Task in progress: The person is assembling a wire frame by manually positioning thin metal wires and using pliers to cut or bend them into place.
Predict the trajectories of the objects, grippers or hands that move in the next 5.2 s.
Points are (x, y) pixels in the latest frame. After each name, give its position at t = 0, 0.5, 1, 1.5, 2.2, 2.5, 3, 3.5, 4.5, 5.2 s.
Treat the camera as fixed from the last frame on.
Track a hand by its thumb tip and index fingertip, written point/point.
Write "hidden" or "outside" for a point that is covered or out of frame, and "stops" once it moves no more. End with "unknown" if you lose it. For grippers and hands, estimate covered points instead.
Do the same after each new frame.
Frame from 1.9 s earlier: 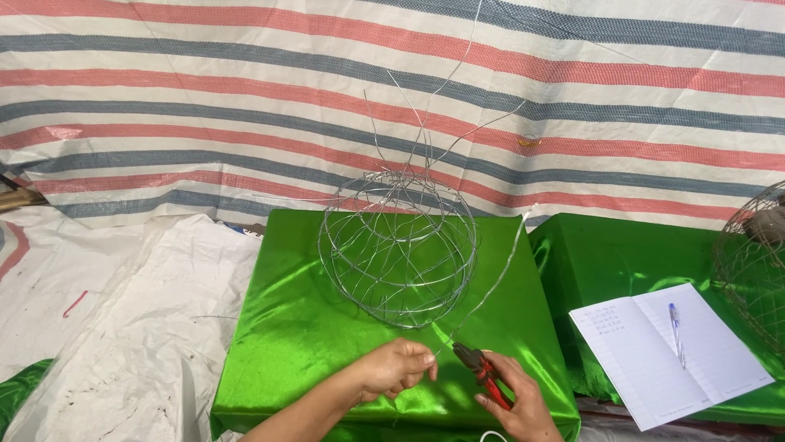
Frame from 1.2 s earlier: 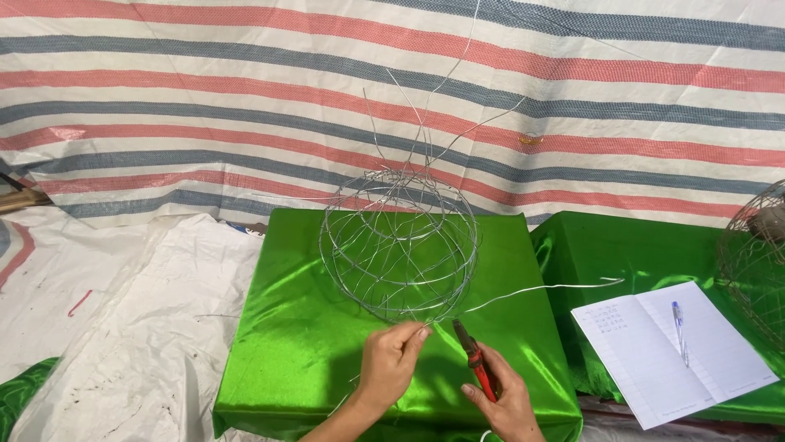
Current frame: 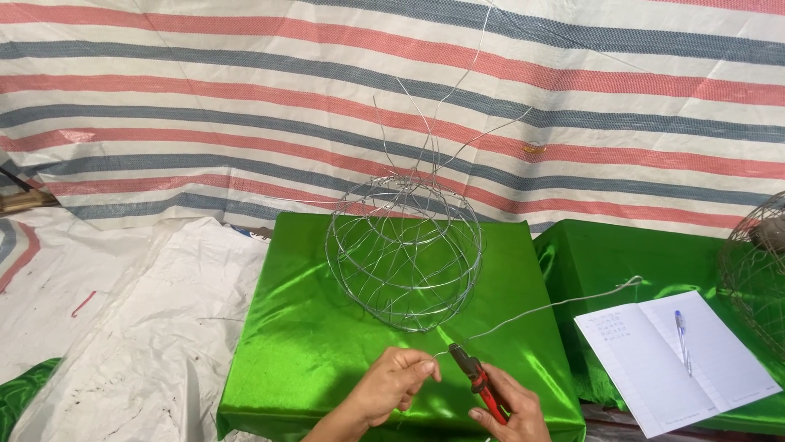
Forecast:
red-handled pliers: (478, 379) (480, 378) (480, 363) (489, 359) (485, 361) (482, 366) (482, 367) (480, 365) (474, 375) (480, 390)
long thin wire with looped end: (472, 338) (465, 335) (473, 325) (472, 319) (473, 322) (473, 329) (476, 332) (474, 334) (471, 333) (466, 350)
left hand: (432, 361)/(437, 378) (435, 356)/(439, 373) (434, 350)/(444, 354) (424, 345)/(434, 347) (426, 343)/(435, 347) (429, 348)/(436, 354) (428, 353)/(435, 363) (429, 356)/(436, 366) (436, 361)/(443, 375) (439, 376)/(441, 393)
right hand: (470, 415)/(483, 364) (471, 413)/(482, 365) (473, 385)/(488, 339) (480, 386)/(487, 338) (474, 388)/(485, 343) (471, 390)/(479, 344) (470, 391)/(478, 347) (482, 381)/(481, 347) (474, 398)/(476, 351) (474, 419)/(472, 374)

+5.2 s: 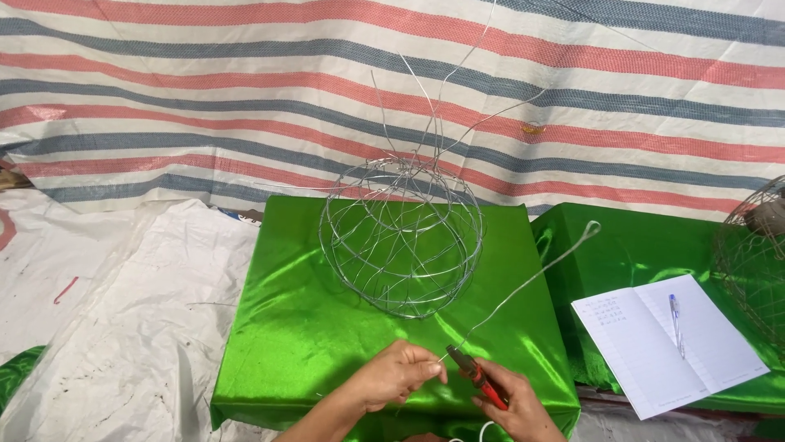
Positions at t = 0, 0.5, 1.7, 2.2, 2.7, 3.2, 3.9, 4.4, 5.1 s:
red-handled pliers: (478, 376) (478, 360) (480, 361) (480, 357) (476, 363) (476, 364) (481, 372) (479, 359) (497, 343)
long thin wire with looped end: (466, 338) (466, 312) (464, 319) (469, 317) (479, 322) (477, 316) (481, 330) (485, 326) (485, 305)
left hand: (440, 365)/(442, 382) (430, 346)/(436, 350) (426, 341)/(425, 345) (443, 337)/(440, 331) (447, 348)/(453, 358) (443, 347)/(450, 354) (446, 358)/(453, 368) (440, 341)/(437, 356) (425, 346)/(421, 355)
right hand: (473, 404)/(470, 360) (465, 388)/(474, 342) (471, 393)/(482, 347) (469, 387)/(472, 352) (466, 395)/(475, 348) (466, 396)/(474, 349) (465, 394)/(468, 351) (475, 378)/(473, 353) (486, 371)/(497, 335)

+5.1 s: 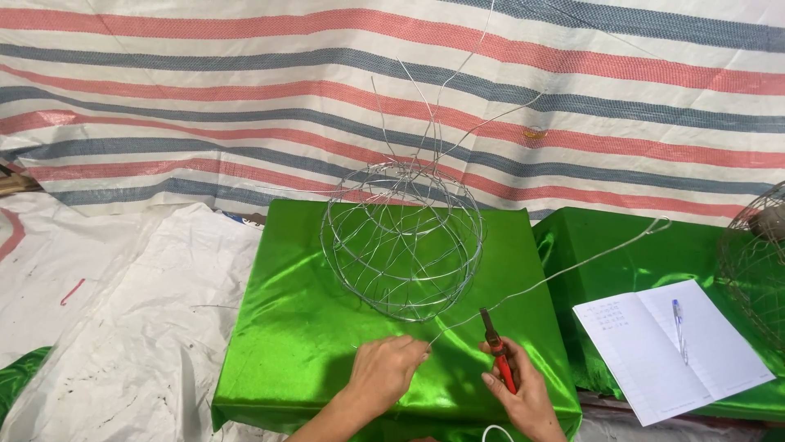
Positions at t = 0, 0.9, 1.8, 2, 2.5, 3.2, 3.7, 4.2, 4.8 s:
red-handled pliers: (497, 347) (483, 366) (488, 384) (488, 380) (488, 386) (488, 384) (491, 383) (508, 382) (508, 369)
long thin wire with looped end: (485, 309) (467, 325) (472, 343) (472, 336) (475, 349) (478, 344) (472, 342) (494, 347) (493, 333)
left hand: (424, 349)/(420, 359) (437, 361)/(438, 378) (437, 367)/(416, 387) (438, 359)/(434, 379) (447, 361)/(448, 388) (434, 362)/(441, 388) (437, 372)/(446, 390) (431, 376)/(439, 398) (444, 371)/(435, 392)
right hand: (486, 376)/(497, 340) (479, 408)/(468, 385) (481, 432)/(485, 428) (477, 426)/(477, 415) (483, 405)/(471, 406) (477, 412)/(465, 400) (479, 418)/(470, 389) (486, 411)/(478, 389) (494, 392)/(494, 363)

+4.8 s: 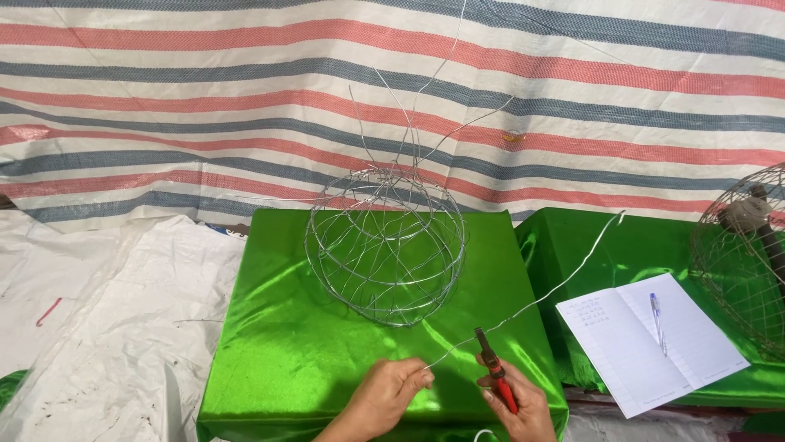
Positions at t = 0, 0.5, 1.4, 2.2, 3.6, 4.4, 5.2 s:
red-handled pliers: (495, 370) (491, 360) (442, 368) (461, 352) (447, 367) (446, 374) (441, 369)
long thin wire with looped end: (480, 334) (478, 328) (325, 320) (420, 353) (403, 354) (397, 361) (391, 348)
left hand: (432, 374)/(424, 396) (420, 342)/(417, 311) (323, 313)/(318, 301) (400, 389)/(405, 358) (406, 356)/(417, 361) (401, 363)/(412, 356) (396, 350)/(406, 345)
right hand: (483, 393)/(482, 364) (492, 382)/(486, 363) (433, 411)/(420, 376) (449, 385)/(443, 362) (440, 395)/(432, 373) (439, 410)/(428, 386) (439, 403)/(432, 369)

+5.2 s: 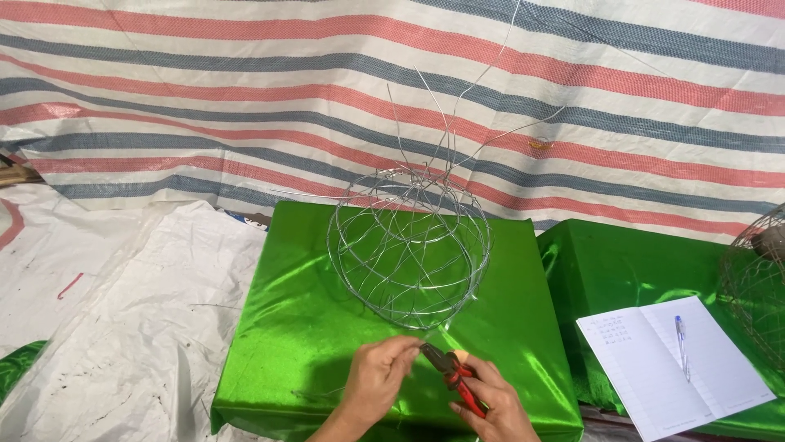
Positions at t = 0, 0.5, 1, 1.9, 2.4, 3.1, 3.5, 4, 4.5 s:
red-handled pliers: (455, 376) (462, 367) (458, 371) (454, 384) (452, 396) (453, 388) (456, 390) (453, 388) (449, 388)
long thin wire with looped end: (407, 350) (403, 345) (403, 360) (405, 368) stops
left hand: (414, 353)/(423, 349) (409, 350)/(413, 338) (409, 363)/(421, 352) (419, 365)/(430, 369) (423, 377)/(421, 391) (419, 373)/(434, 370) (420, 381)/(422, 396) (420, 377)/(423, 388) (421, 370)/(418, 384)
right hand: (451, 409)/(446, 374) (455, 398)/(456, 368) (450, 402)/(453, 371) (450, 419)/(454, 366) (451, 431)/(452, 382) (469, 416)/(465, 366) (463, 427)/(454, 378) (453, 426)/(452, 372) (463, 422)/(449, 374)

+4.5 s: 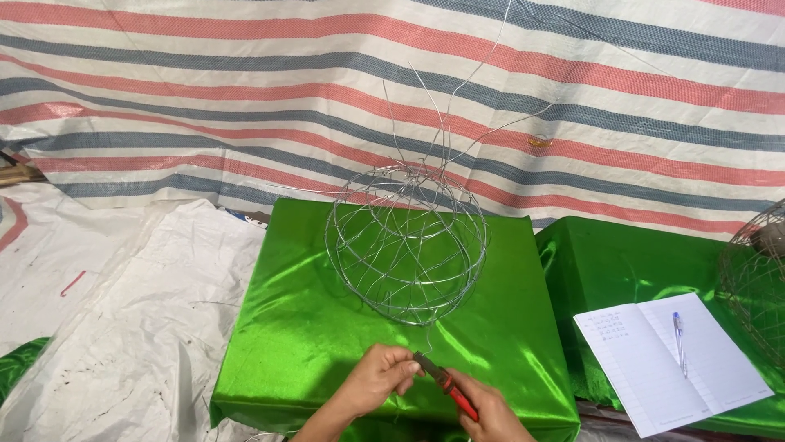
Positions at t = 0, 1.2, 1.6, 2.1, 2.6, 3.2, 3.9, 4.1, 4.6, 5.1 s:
red-handled pliers: (446, 384) (449, 380) (453, 386) (462, 389) (458, 387) (457, 372) (443, 360) (444, 359) (438, 362) (435, 362)
long thin wire with looped end: (400, 368) (374, 363) (375, 371) (384, 369) (381, 369) (373, 377) (369, 372) stops
left hand: (418, 366)/(415, 380) (409, 351)/(414, 351) (409, 358)/(419, 357) (420, 365)/(430, 371) (414, 361)/(425, 358) (405, 358)/(421, 349) (413, 333)/(414, 329) (407, 334)/(411, 326) (410, 337)/(416, 329) (410, 336)/(407, 329)
right hand: (460, 418)/(446, 371) (458, 436)/(452, 421) (458, 428)/(453, 423) (463, 439)/(456, 429) (462, 432)/(446, 425) (468, 401)/(455, 401) (442, 392)/(442, 359) (439, 390)/(442, 359) (436, 397)/(438, 361) (431, 397)/(432, 367)

